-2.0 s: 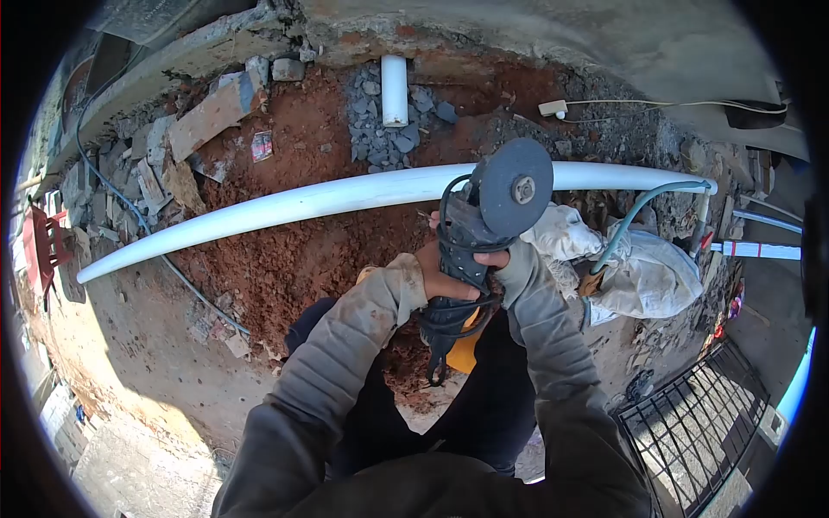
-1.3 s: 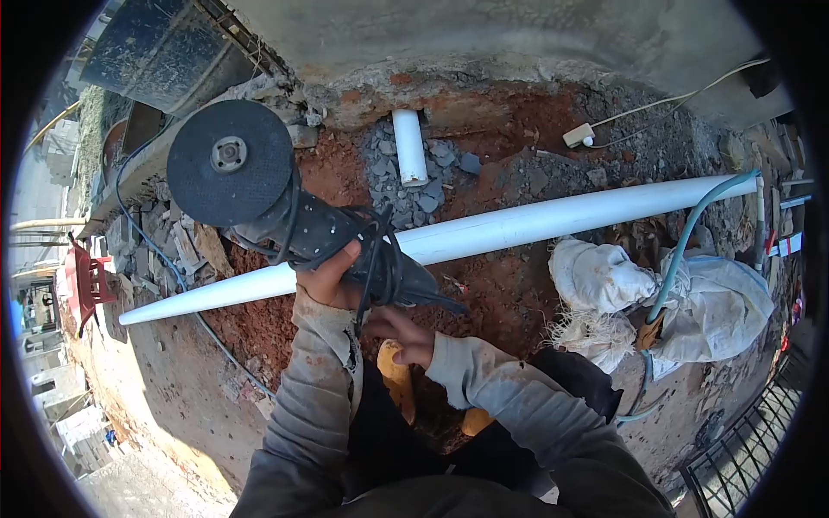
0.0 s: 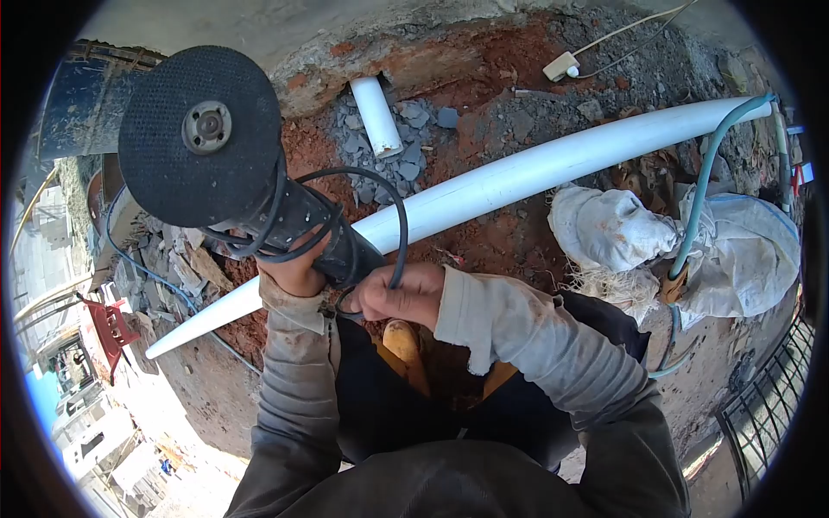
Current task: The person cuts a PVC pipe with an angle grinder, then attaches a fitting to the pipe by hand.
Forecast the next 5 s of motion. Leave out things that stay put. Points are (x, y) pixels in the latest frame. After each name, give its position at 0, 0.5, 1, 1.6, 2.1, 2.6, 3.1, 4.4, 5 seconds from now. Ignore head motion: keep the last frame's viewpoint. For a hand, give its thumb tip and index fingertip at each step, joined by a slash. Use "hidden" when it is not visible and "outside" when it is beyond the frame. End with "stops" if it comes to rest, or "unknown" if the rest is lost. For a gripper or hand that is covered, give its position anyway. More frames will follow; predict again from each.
dark angle grinder: (278, 214) (242, 224) (284, 212) (496, 213) (641, 176) (663, 131) (649, 157) (459, 187) (491, 218)
black grinder power cord with plug: (389, 194) (384, 167) (388, 199) (423, 226) (424, 203) (347, 209) (312, 151) (318, 145) (306, 229)
left hand: (321, 240)/(323, 225) (225, 236)/(252, 170) (279, 229)/(310, 185) (447, 266)/(425, 211) (365, 202)/(359, 223) (262, 236)/(264, 248) (130, 224)/(137, 231) (288, 155)/(287, 167) (492, 263)/(468, 179)
right hand: (381, 297)/(370, 305) (448, 180)/(449, 178) (455, 203)/(451, 169) (478, 257)/(457, 153) (697, 158)/(643, 93) (725, 160)/(695, 108) (634, 140)/(635, 116) (476, 224)/(501, 161) (515, 219)/(457, 181)

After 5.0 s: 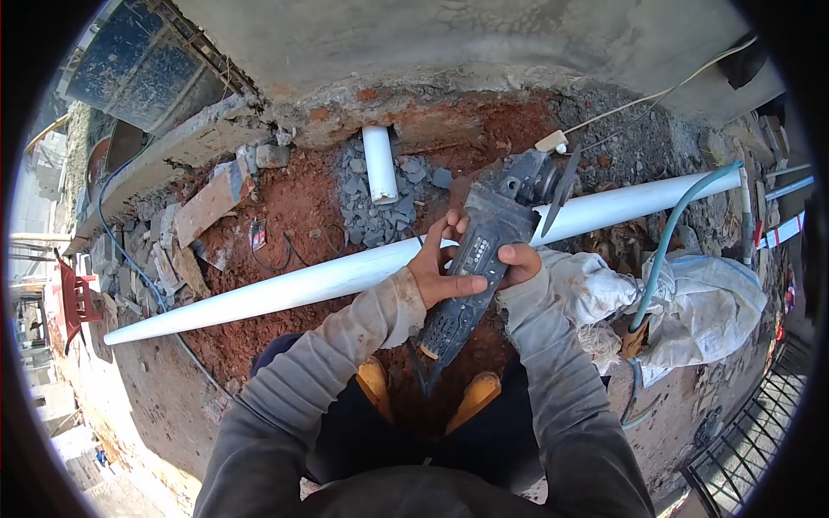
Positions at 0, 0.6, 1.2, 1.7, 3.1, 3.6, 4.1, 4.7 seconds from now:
dark angle grinder: (482, 253) (467, 236) (413, 212) (443, 227) (176, 290) (272, 384) (285, 364) (282, 350)
black grinder power cord with plug: (317, 246) (317, 246) (311, 210) (276, 248) (276, 248) (279, 262) (226, 197) (233, 195)
left hand: (480, 286)/(465, 223) (467, 295)/(444, 242) (388, 283)/(396, 235) (349, 337)/(386, 264) (149, 280)/(156, 274) (257, 378)/(258, 376) (269, 359)/(275, 363) (280, 347)/(274, 364)
right hand: (502, 251)/(459, 222) (464, 233)/(419, 234) (466, 180)/(455, 174) (352, 199)/(353, 188) (322, 240)/(329, 219) (292, 230)/(295, 230) (228, 95)/(222, 102) (219, 88)/(217, 91)

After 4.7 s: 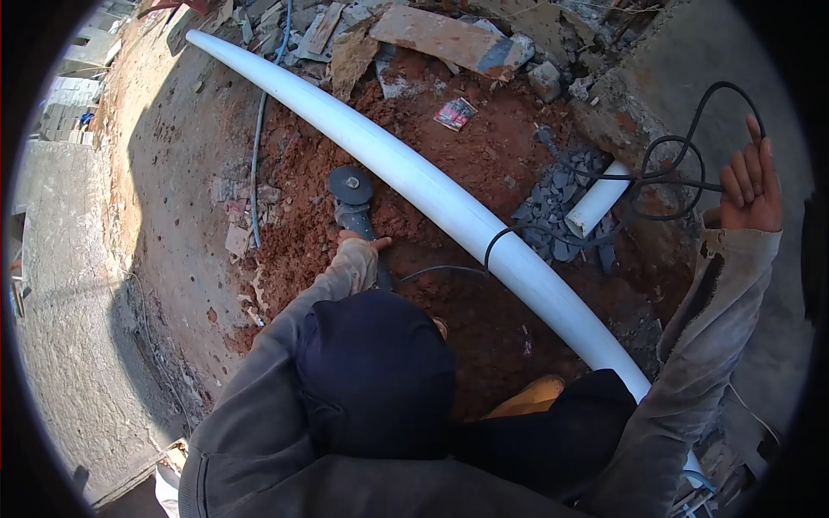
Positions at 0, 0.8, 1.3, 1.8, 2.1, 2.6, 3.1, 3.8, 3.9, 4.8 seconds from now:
dark angle grinder: (359, 223) (349, 241) (441, 275) stops
black grinder power cord with plug: (654, 181) (645, 172) (655, 189) (697, 186) (741, 245) (730, 369) (720, 349) (667, 308) (666, 303) (751, 380)
cream two-socket power strip: (680, 338) (680, 338) (680, 338) (680, 338) (680, 338) (680, 338) (680, 338) (680, 338) (681, 338) (721, 346)
left hand: (378, 236)/(349, 238) (365, 246)/(371, 250) (359, 207)/(357, 203) (401, 183)/(398, 184) (672, 313)/(690, 243) (624, 244)/(614, 243) (571, 189)/(565, 190) (555, 374)/(558, 372) (555, 373)/(558, 371) (710, 358)/(726, 329)
right hand: (764, 143)/(743, 114) (774, 154)/(757, 121) (771, 158)/(755, 126) unknown

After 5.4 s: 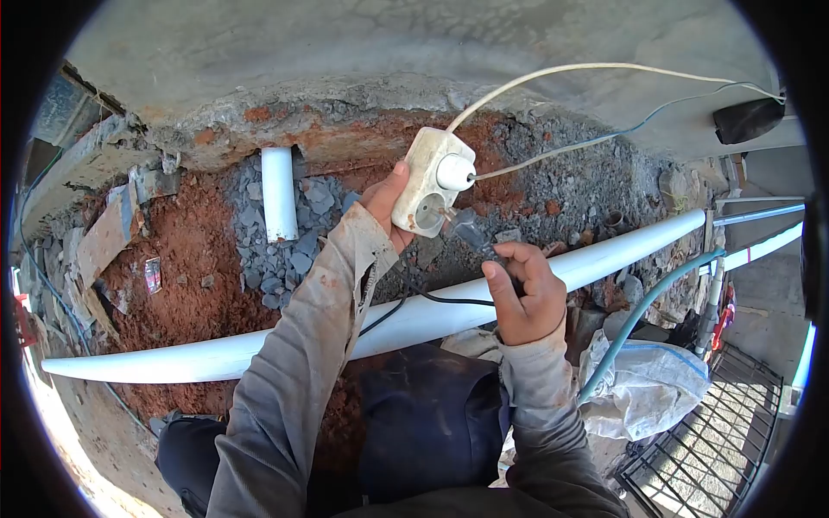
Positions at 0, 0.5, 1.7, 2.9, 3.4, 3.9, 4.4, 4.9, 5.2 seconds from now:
black grinder power cord with plug: (460, 300) (462, 306) (426, 319) (435, 311) (418, 297) (446, 301) (424, 293) (413, 305) (354, 317)
cream two-socket power strip: (434, 181) (425, 193) (501, 186) stops
left hand: (396, 158)/(432, 163) (414, 179)/(420, 171) (362, 299)/(340, 301) (409, 332)/(402, 319) (340, 235)/(345, 245) (410, 330)/(425, 303) (395, 286)/(374, 302) (393, 305)/(411, 277) (394, 307)/(380, 302)
right hand: (488, 269)/(501, 253) (526, 239)/(517, 244) (478, 282)/(469, 279) (446, 320)/(439, 305) (456, 328)/(441, 313) (454, 325)/(438, 319) (461, 312)/(431, 322) (444, 322)/(430, 321) (444, 324)/(434, 334)

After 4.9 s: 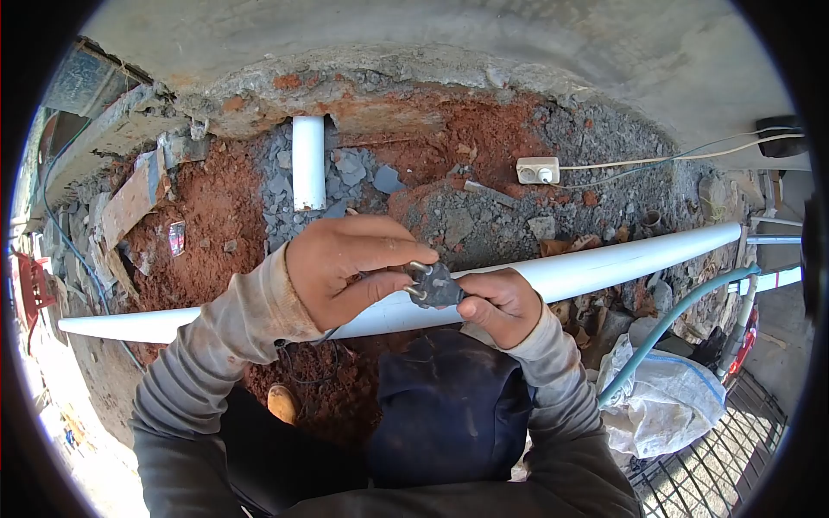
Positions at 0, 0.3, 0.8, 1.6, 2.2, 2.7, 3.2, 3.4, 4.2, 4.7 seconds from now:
black grinder power cord with plug: (434, 285) (369, 292) (456, 203) (529, 228) (523, 301) (497, 288) (525, 283) (532, 257) (380, 306) (380, 306)
cream two-socket power strip: (538, 170) (538, 170) (538, 170) (537, 185) (518, 166) (510, 169) (546, 173) (550, 152) (559, 169) (563, 178)
left hand: (401, 280)/(423, 251) (405, 283)/(390, 276) (338, 270)/(302, 273) (470, 126)/(475, 135) (497, 137)/(519, 145) (504, 136)/(531, 151) (520, 166)/(532, 158) (492, 213)/(474, 157) (210, 392)/(214, 404) (201, 396)/(206, 394)
right hand: (457, 305)/(444, 303) (457, 308)/(447, 317) (589, 192)/(580, 197) (648, 166)/(634, 174) (587, 282)/(596, 275) (560, 240)/(573, 249) (549, 238)/(548, 246) (566, 199)/(563, 211) (382, 199)/(365, 161) (204, 345)/(183, 334)

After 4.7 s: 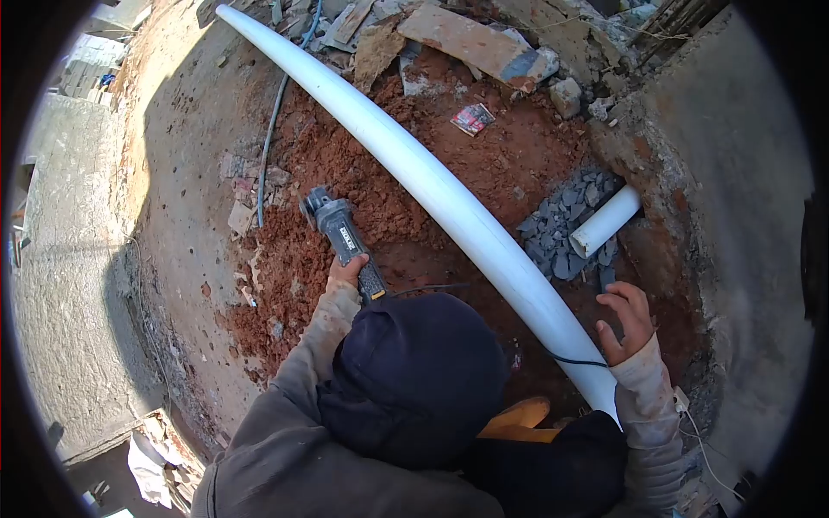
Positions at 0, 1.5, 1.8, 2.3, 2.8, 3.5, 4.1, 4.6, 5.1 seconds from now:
dark angle grinder: (343, 240) (755, 295) (731, 294) (682, 481) outside outside outside outside outside
black grinder power cord with plug: (570, 360) (570, 360) (570, 360) (570, 360) (594, 404) (570, 458) (570, 421) (540, 486) (576, 466)
left hand: (367, 254)/(359, 252) (642, 350)/(675, 300) (668, 346)/(682, 295) (617, 497)/(646, 456) (573, 456)/(596, 418) outside/(613, 508) (594, 491)/(598, 487) outside outside/(578, 513)
right hand: (605, 326)/(605, 300) (733, 268)/(726, 245) (712, 321)/(710, 290) (651, 484)/(660, 456) outside outside/(637, 506) outside outside outside

